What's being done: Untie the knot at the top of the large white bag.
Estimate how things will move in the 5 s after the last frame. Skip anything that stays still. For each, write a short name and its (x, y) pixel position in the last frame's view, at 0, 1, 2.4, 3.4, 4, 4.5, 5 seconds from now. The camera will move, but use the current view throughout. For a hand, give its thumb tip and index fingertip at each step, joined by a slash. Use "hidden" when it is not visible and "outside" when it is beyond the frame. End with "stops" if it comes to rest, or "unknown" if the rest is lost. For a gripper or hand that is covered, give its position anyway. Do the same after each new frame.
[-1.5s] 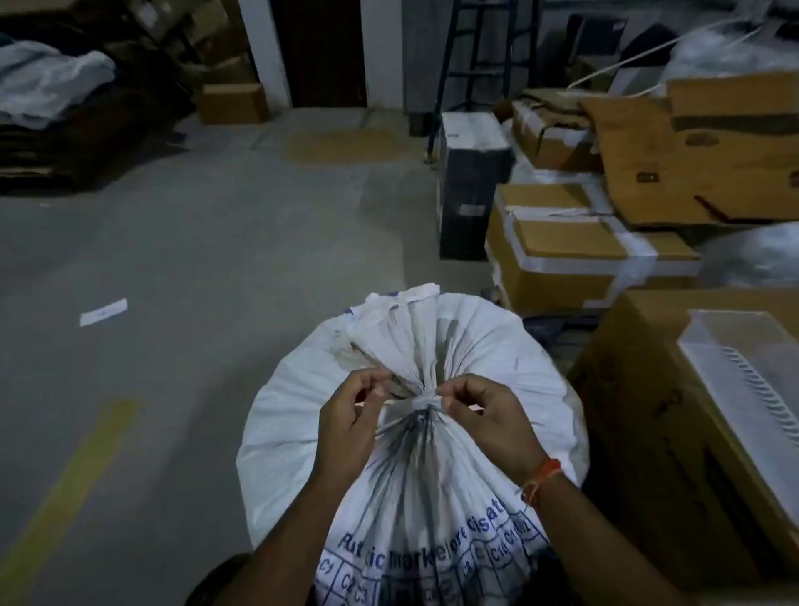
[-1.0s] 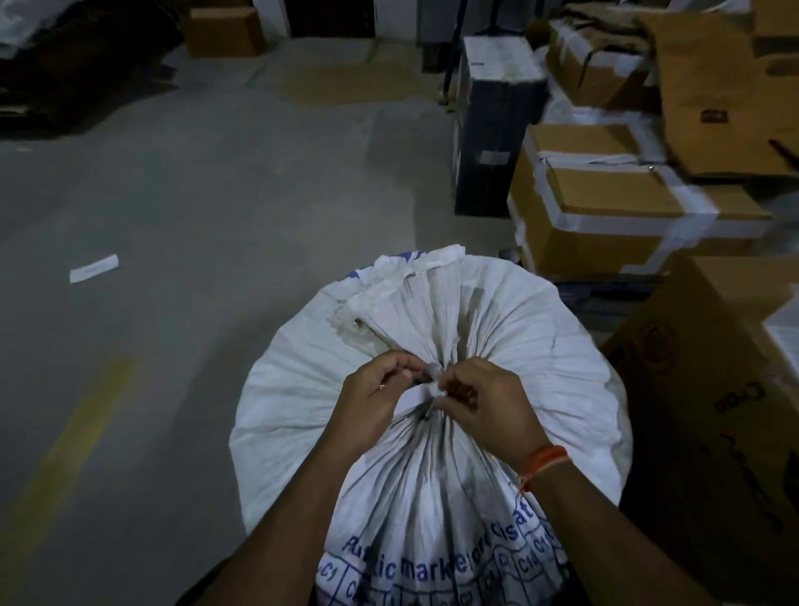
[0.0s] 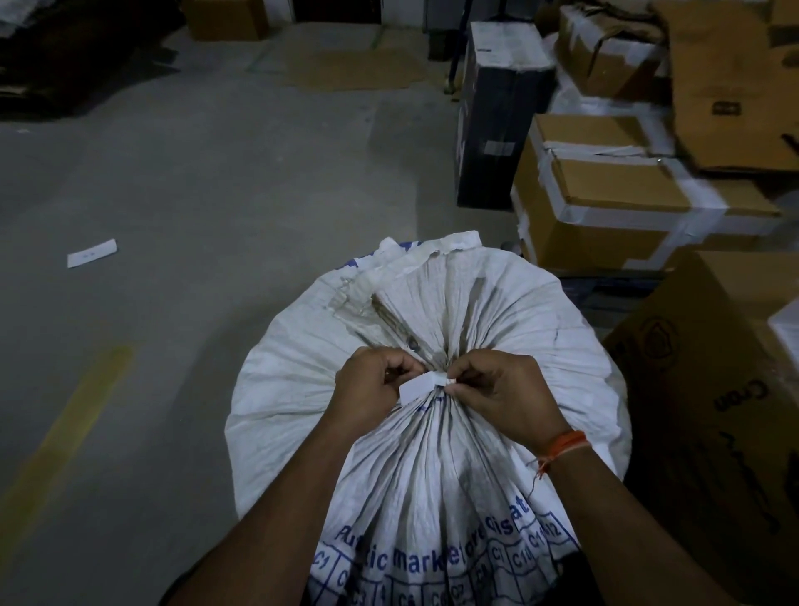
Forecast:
left hand: (417, 378)/(425, 375) (423, 384)/(430, 383) (434, 386)/(431, 385) (435, 387)/(433, 379) (433, 386)/(435, 379) stops

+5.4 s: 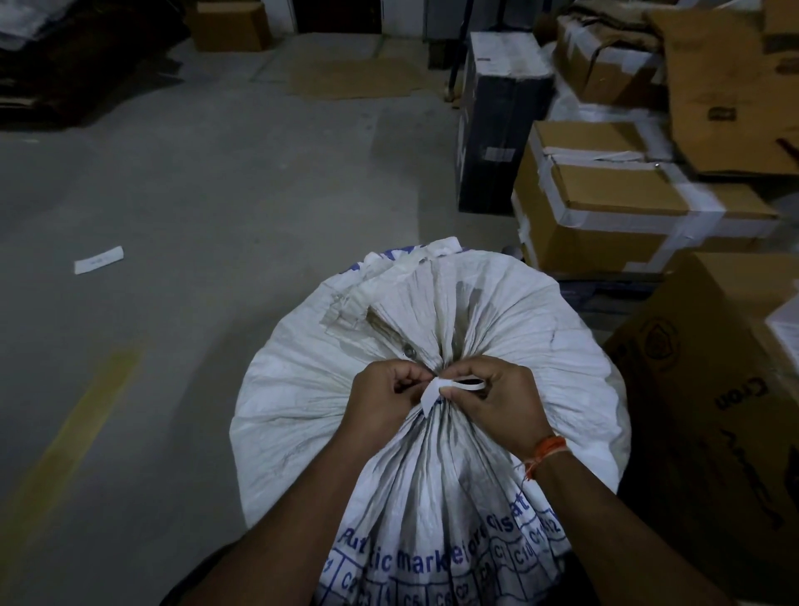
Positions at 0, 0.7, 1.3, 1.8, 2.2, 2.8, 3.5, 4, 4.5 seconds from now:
thin white rope: (441, 384) (441, 383) (447, 386) (449, 391) (447, 390) (448, 394) (445, 393) (445, 394) (444, 401)
left hand: (429, 388)/(436, 383) (433, 389)/(434, 376) (438, 390)/(443, 380) (438, 395)/(443, 387) (435, 395)/(444, 386) (440, 399)/(445, 395) (436, 397)/(440, 392) (437, 398)/(439, 395) (434, 409)/(439, 404)
right hand: (444, 387)/(445, 374) (465, 392)/(475, 396) (470, 392)/(471, 387) (461, 393)/(464, 398) (465, 396)/(471, 395) (459, 399)/(462, 401) (457, 404)/(461, 404) (456, 406)/(461, 408) (455, 412)/(462, 415)

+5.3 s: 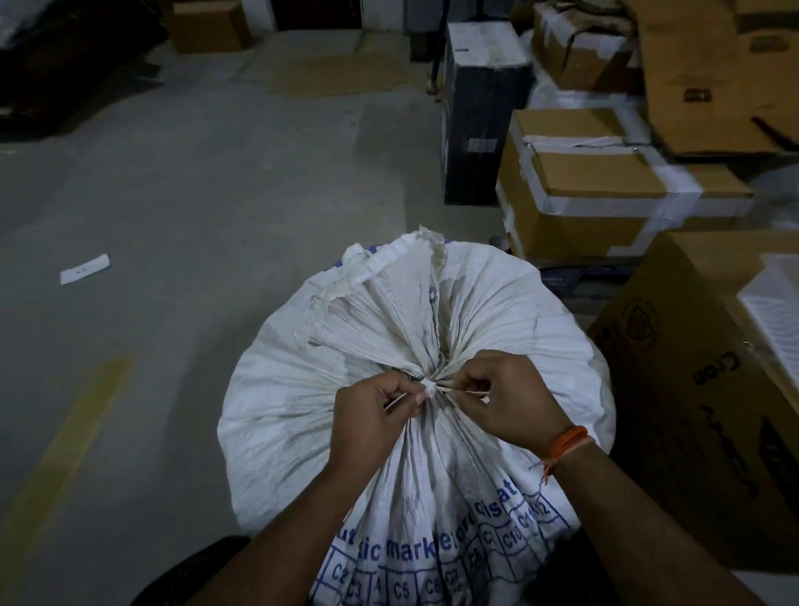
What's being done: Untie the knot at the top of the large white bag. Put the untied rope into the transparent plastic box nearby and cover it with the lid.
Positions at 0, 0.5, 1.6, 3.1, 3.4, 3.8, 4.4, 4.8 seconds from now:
thin white rope: (429, 389) (428, 388) (468, 385) (776, 332) outside outside outside hidden
left hand: (418, 396)/(423, 392) (422, 392)/(415, 381) (431, 396)/(439, 381) (561, 343)/(611, 331) (726, 342)/(759, 326) outside outside outside
right hand: (456, 394)/(459, 396) (439, 398)/(425, 367) (505, 397)/(511, 401) outside outside outside outside outside

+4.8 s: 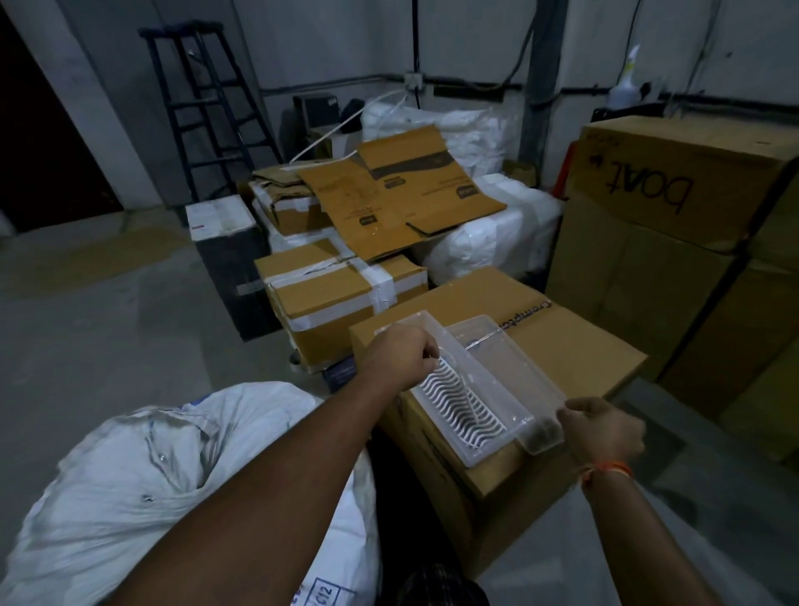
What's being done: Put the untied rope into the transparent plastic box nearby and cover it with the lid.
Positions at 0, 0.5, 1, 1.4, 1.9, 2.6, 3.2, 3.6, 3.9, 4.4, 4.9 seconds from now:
large white woven bag: (194, 500) (194, 500) (194, 500) (194, 500) (194, 500) (194, 500) (194, 500) (194, 500) (194, 500) (194, 500) outside
transparent plastic lid: (512, 379) (521, 353) (489, 349) (467, 366) (454, 382) (455, 382) (456, 385) (453, 387) (450, 385) (458, 372) (458, 372)
left hand: (436, 357)/(435, 354) (435, 324)/(434, 320) (423, 318)/(403, 300) (410, 332)/(388, 312) (402, 348)/(383, 326) (405, 352)/(392, 336) (398, 340)/(387, 325) (393, 349)/(385, 329) (401, 349)/(389, 330) (286, 410)/(287, 392) (92, 532)/(96, 507)
right hand: (555, 413)/(566, 409) (588, 372)/(605, 367) (533, 412)/(528, 403) (519, 436)/(529, 408) (486, 432)/(505, 415) (469, 442)/(472, 439) (467, 337)/(459, 330) (458, 346)/(447, 338) (454, 345)/(447, 335) (357, 394)/(345, 386) (182, 515)/(170, 511)

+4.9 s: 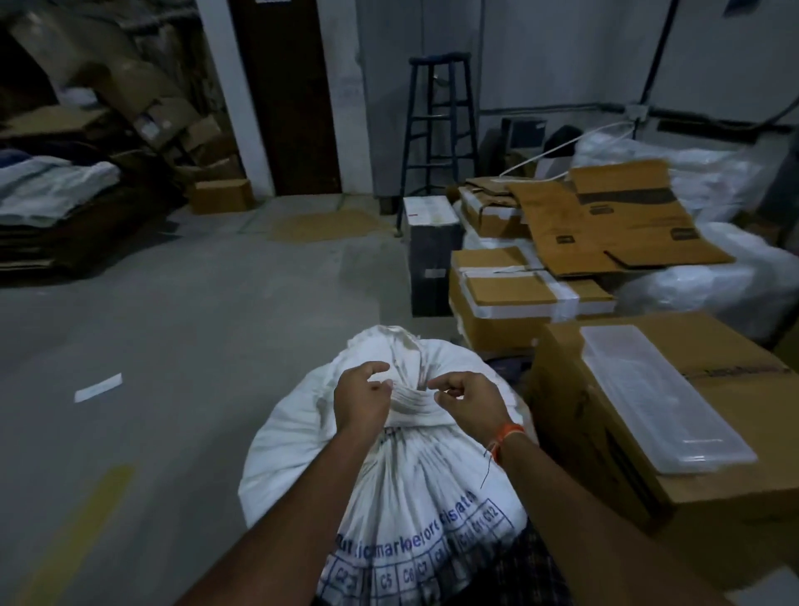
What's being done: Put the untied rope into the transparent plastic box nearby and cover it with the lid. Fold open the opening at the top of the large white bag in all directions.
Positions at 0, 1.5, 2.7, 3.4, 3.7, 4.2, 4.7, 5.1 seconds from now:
left hand: (386, 381)/(388, 368) (341, 405)/(337, 402) (379, 426)/(372, 403) (354, 547)/(346, 528) (349, 506)/(342, 497) (348, 381)/(338, 377) (292, 440)/(293, 425) (291, 445)/(291, 430)
right hand: (437, 395)/(429, 389) (449, 437)/(451, 428) (440, 384)/(452, 380) (515, 513)/(514, 504) (499, 482)/(506, 474) (451, 399)/(449, 384) (462, 335)/(457, 330) (455, 355)/(453, 345)

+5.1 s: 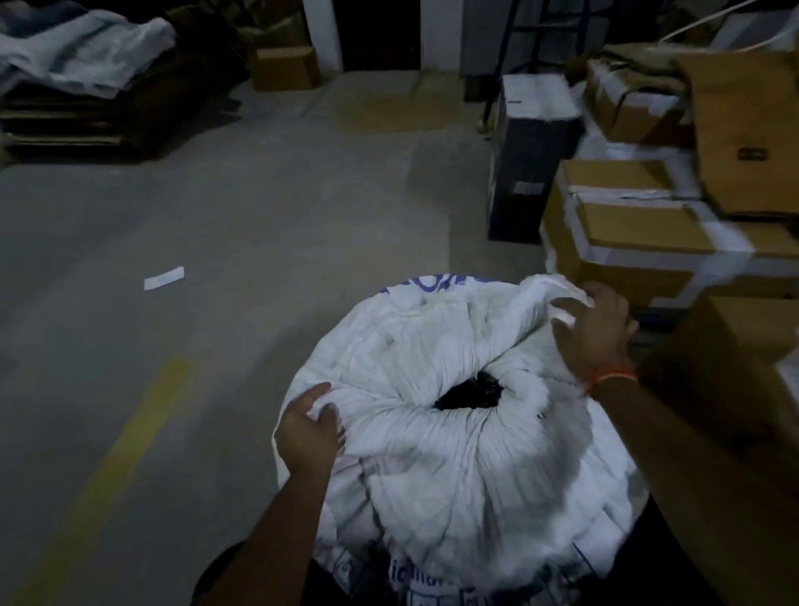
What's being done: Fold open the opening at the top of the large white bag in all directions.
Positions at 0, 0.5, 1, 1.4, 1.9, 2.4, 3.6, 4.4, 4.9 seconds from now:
large white woven bag: (456, 431) (455, 461) (452, 476) (456, 487) (461, 475) (466, 455) (450, 461) (469, 477) (468, 477)
left hand: (328, 409)/(330, 391) (346, 428)/(339, 394) (386, 515)/(389, 423) (393, 571)/(445, 524) outside (406, 350)/(406, 338) (390, 513)/(393, 465) outside/(421, 551) outside
right hand: (558, 327)/(556, 310) (498, 517)/(494, 489) (543, 562)/(511, 540) (661, 597)/(635, 593) (677, 548)/(635, 526) (597, 393)/(608, 388) (527, 583)/(508, 500) outside/(690, 569) (653, 509)/(621, 484)

